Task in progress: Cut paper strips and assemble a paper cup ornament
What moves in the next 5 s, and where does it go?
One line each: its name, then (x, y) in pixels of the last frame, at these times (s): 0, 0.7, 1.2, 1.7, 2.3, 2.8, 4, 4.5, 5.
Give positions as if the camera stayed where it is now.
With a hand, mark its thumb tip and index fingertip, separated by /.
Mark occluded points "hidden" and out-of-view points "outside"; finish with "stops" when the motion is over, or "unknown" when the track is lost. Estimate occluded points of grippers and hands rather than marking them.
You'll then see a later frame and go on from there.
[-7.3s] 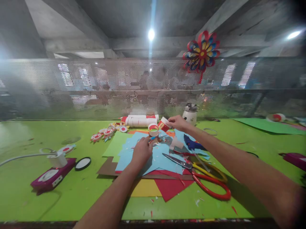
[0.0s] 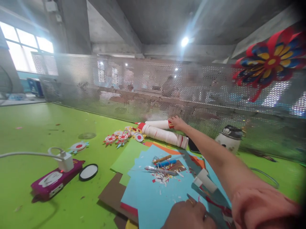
red and white paper cup: (170, 124) (181, 125) (190, 120) (180, 177) (207, 213) (205, 193) (174, 155) (164, 162) (167, 163)
cut paper cup scrap: (205, 181) (205, 181) (205, 181) (205, 181) (205, 181) (205, 181) (205, 181) (205, 181) (205, 165)
left hand: outside/(205, 225) outside/(207, 227) (199, 198)/(198, 185) (193, 175)/(187, 165) outside/(205, 185) (212, 208)/(198, 176) (169, 146)/(169, 147) (162, 151)/(162, 152) (166, 152)/(168, 155)
right hand: (170, 125)/(169, 121) (182, 126)/(182, 122) (187, 125)/(190, 121) (183, 203)/(183, 180) (228, 223)/outside (224, 216)/(219, 216) outside outside (206, 166)/(202, 160)

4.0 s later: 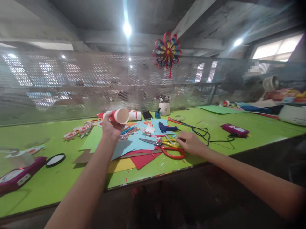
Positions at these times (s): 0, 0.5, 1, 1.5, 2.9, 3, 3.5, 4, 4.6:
red and white paper cup: (120, 116) (118, 125) (120, 125) (121, 126) (111, 121) (113, 121) (118, 122) (121, 124) (123, 124)
cut paper cup scrap: (150, 130) (150, 130) (148, 121) (154, 122) (151, 118) (155, 117) (207, 153) hidden hidden
left hand: (113, 112)/(115, 113) (113, 118)/(115, 120) (117, 119)/(120, 121) (118, 118)/(119, 120) (105, 116)/(105, 116) (107, 116)/(107, 116) (112, 115)/(113, 116) (115, 115)/(116, 117) (119, 116)/(121, 117)
right hand: (178, 139)/(177, 143) (159, 140)/(161, 143) (145, 119)/(144, 118) (157, 117)/(158, 115) (148, 116)/(148, 116) (150, 114)/(150, 114) (195, 143)/(190, 137) unknown

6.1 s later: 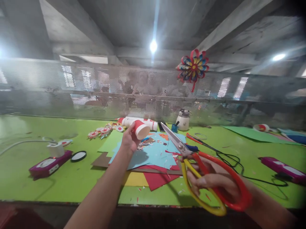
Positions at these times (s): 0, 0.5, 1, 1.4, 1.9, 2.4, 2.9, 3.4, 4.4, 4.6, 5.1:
red and white paper cup: (141, 130) (134, 126) (135, 127) (138, 128) (142, 129) (141, 130) (144, 130) (144, 131) (141, 130) stops
scissors with red and yellow handles: (194, 160) (168, 151) (165, 148) (165, 149) (165, 151) (165, 150) (165, 149) (165, 148) (165, 153) stops
left hand: (135, 123)/(137, 122) (129, 119)/(131, 118) (130, 121)/(136, 120) (135, 122)/(140, 124) (140, 128)/(142, 126) (139, 126)/(142, 127) (144, 128)/(144, 127) (142, 125)/(144, 124) (138, 127)/(141, 121) (139, 126)/(141, 121) (140, 125)/(142, 121)
right hand: (201, 185)/(195, 182) (168, 144)/(158, 153) (168, 140)/(159, 151) (167, 142)/(160, 152) (166, 145)/(158, 155) (166, 146)/(161, 156) (166, 144)/(160, 151) (163, 145)/(161, 154) (167, 148)/(158, 158) (165, 150)/(159, 159) (164, 151)/(157, 158)

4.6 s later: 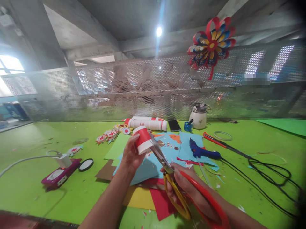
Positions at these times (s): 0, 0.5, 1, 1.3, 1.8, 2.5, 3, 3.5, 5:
red and white paper cup: (143, 139) (142, 140) (142, 141) (143, 141) (148, 139) (137, 135) (166, 147) (171, 144) (175, 153)
scissors with red and yellow handles: (173, 173) (171, 174) (172, 173) (173, 174) (174, 168) (193, 157) (188, 151) (191, 149) (202, 151)
left hand: (140, 135)/(144, 126) (141, 134)/(145, 127) (142, 136)/(143, 127) (143, 134)/(142, 126) (150, 140)/(142, 123) (130, 131)/(137, 126) (160, 137)/(164, 138) (162, 140)/(167, 139) (172, 150)/(169, 134)
right hand: (172, 172)/(167, 181) (170, 175)/(163, 179) (172, 170)/(165, 182) (172, 169)/(165, 181) (175, 165)/(169, 179) (178, 163)/(179, 156) (176, 149)/(179, 143) (180, 149)/(183, 147) (186, 151)/(190, 143)

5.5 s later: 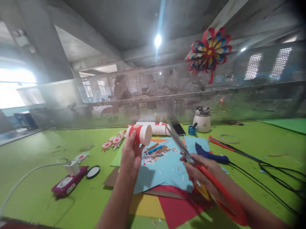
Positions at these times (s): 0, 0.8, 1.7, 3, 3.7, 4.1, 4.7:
red and white paper cup: (140, 134) (153, 141) (153, 141) (156, 142) (159, 143) stops
scissors with red and yellow handles: (194, 163) (192, 176) (191, 177) (190, 174) (189, 174) (189, 172) (192, 174)
left hand: (136, 131)/(135, 128) (148, 135)/(146, 126) (148, 136)/(146, 127) (152, 138)/(150, 130) (155, 140)/(153, 131) (152, 138)/(153, 131) (154, 139)/(156, 133)
right hand: (185, 166)/(182, 163) (183, 177)/(187, 184) (180, 174)/(182, 184) (179, 173)/(180, 184) (179, 172)/(177, 179) (179, 171)/(178, 179) (181, 174)/(182, 181)

